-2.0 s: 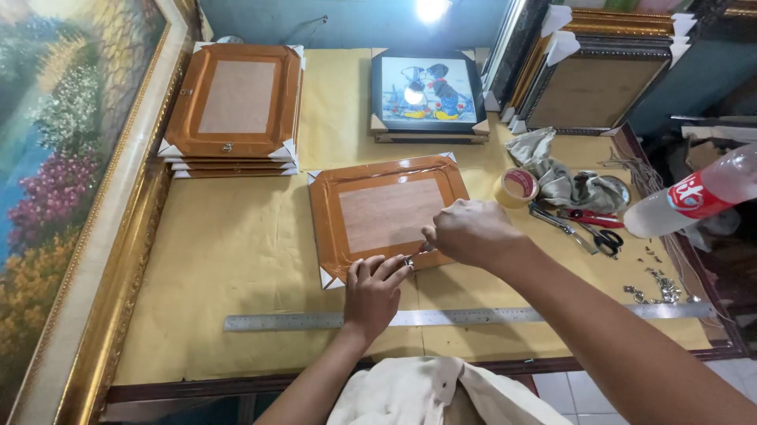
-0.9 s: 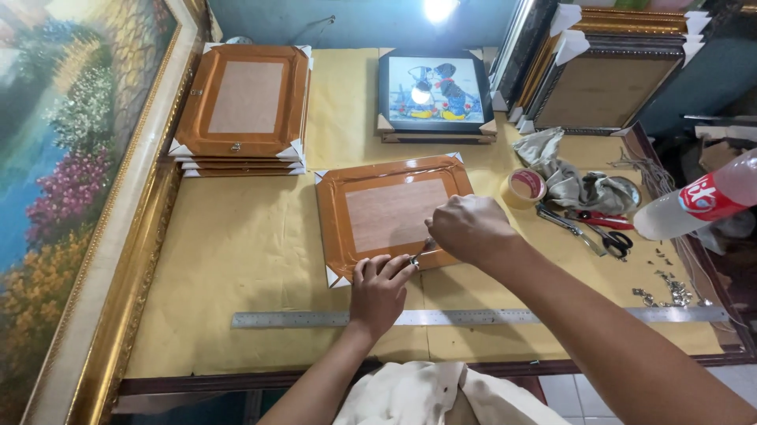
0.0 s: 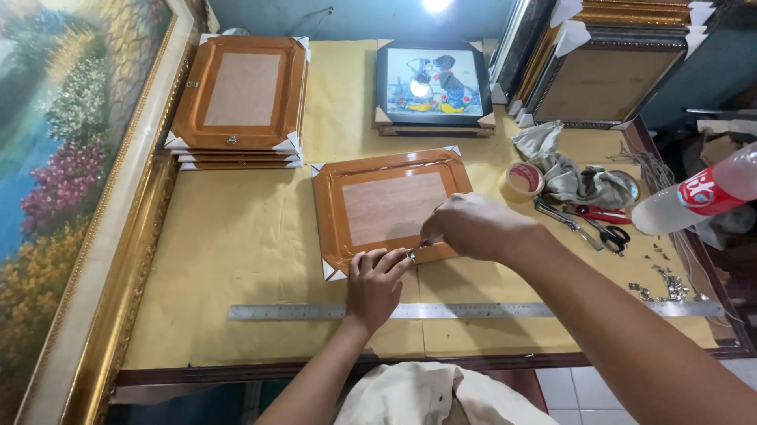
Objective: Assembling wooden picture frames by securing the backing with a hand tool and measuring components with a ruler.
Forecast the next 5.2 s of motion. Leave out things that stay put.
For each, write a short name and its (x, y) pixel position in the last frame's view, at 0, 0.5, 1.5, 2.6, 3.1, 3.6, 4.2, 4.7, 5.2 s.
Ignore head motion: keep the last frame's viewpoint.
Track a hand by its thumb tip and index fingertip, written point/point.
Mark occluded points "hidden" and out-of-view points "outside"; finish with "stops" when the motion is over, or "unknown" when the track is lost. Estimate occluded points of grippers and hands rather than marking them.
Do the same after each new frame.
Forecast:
right hand: (446, 232)/(432, 243) (449, 242)/(414, 228) (428, 229)/(447, 228) (427, 223)/(446, 229) (436, 228)/(426, 234) (436, 228)/(432, 235) (434, 220)/(429, 226) (445, 246)/(437, 245) (445, 236)/(430, 238)

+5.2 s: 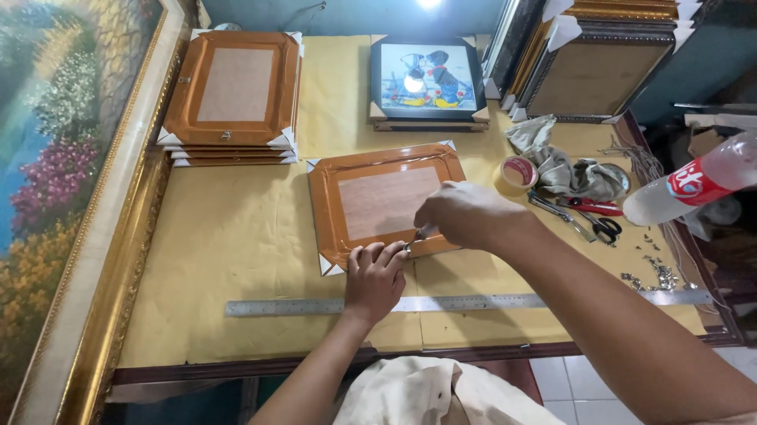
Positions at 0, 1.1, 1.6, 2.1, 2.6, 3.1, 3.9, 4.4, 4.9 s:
right hand: (442, 228)/(427, 230) (446, 238)/(419, 206) (413, 231)/(422, 222) (438, 220)/(445, 226) (430, 219)/(432, 223) (447, 236)/(440, 236) (436, 219)/(436, 222) (426, 217)/(434, 226) (427, 224)/(431, 227)

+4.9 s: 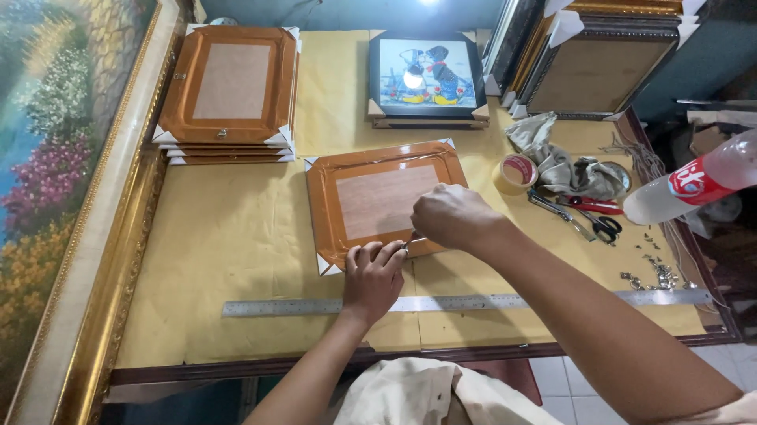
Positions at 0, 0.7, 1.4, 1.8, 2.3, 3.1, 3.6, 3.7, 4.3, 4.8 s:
right hand: (425, 225)/(430, 227) (442, 218)/(443, 222) (408, 222)/(436, 222) (425, 221)/(425, 222) (427, 226)/(424, 232) (405, 222)/(430, 220) (417, 228)/(421, 228) (410, 230)/(426, 222) (421, 224)/(432, 224) (431, 216)/(428, 223)

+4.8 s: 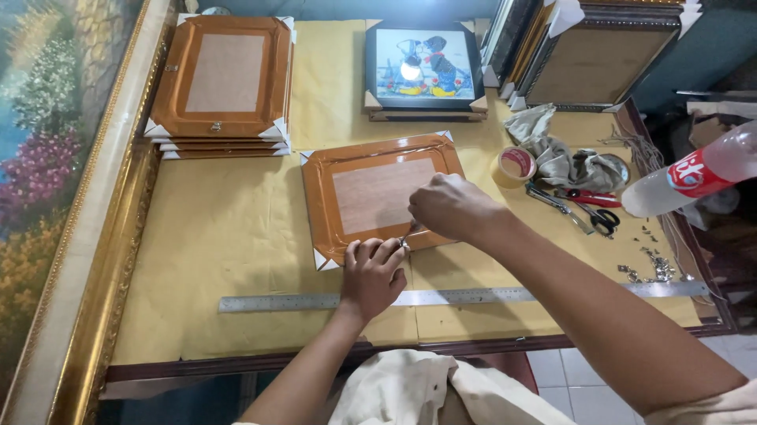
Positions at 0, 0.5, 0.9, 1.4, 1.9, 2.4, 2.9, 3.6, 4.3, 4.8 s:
right hand: (428, 210)/(426, 216) (441, 225)/(426, 222) (439, 219)/(411, 202) (414, 221)/(435, 207) (436, 208)/(445, 210) (443, 212)/(438, 222) (428, 216)/(430, 219) (435, 221)/(438, 220) (421, 225)/(429, 210) (420, 210)/(436, 223)

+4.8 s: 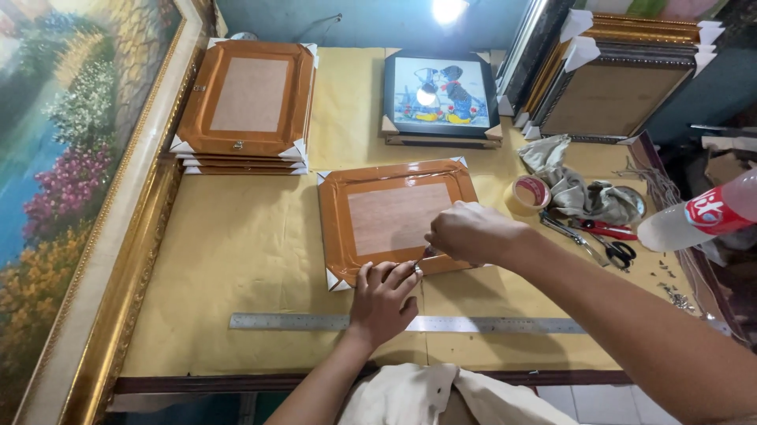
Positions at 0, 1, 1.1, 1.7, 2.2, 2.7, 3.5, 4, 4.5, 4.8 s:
right hand: (433, 235)/(449, 249) (436, 228)/(441, 246) (443, 229)/(446, 236) (419, 241)/(432, 248) (436, 248)/(432, 252) (438, 249)/(428, 256) (424, 241)/(444, 253) (429, 239)/(438, 256) (431, 249)/(425, 259) (426, 235)/(453, 243)

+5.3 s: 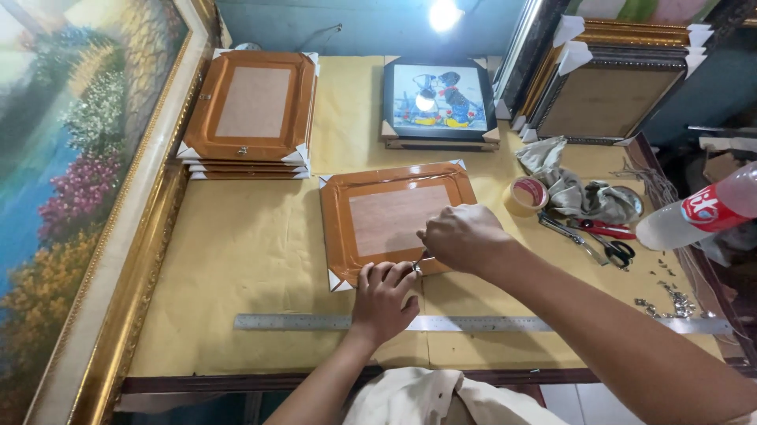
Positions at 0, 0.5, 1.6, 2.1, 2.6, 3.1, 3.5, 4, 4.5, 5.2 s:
right hand: (428, 242)/(435, 244) (450, 246)/(448, 251) (438, 250)/(443, 264) (439, 253)/(441, 257) (459, 243)/(442, 255) (456, 264)/(432, 226) (436, 245)/(458, 264) (446, 247)/(458, 255) (436, 242)/(434, 254) (449, 241)/(454, 252)

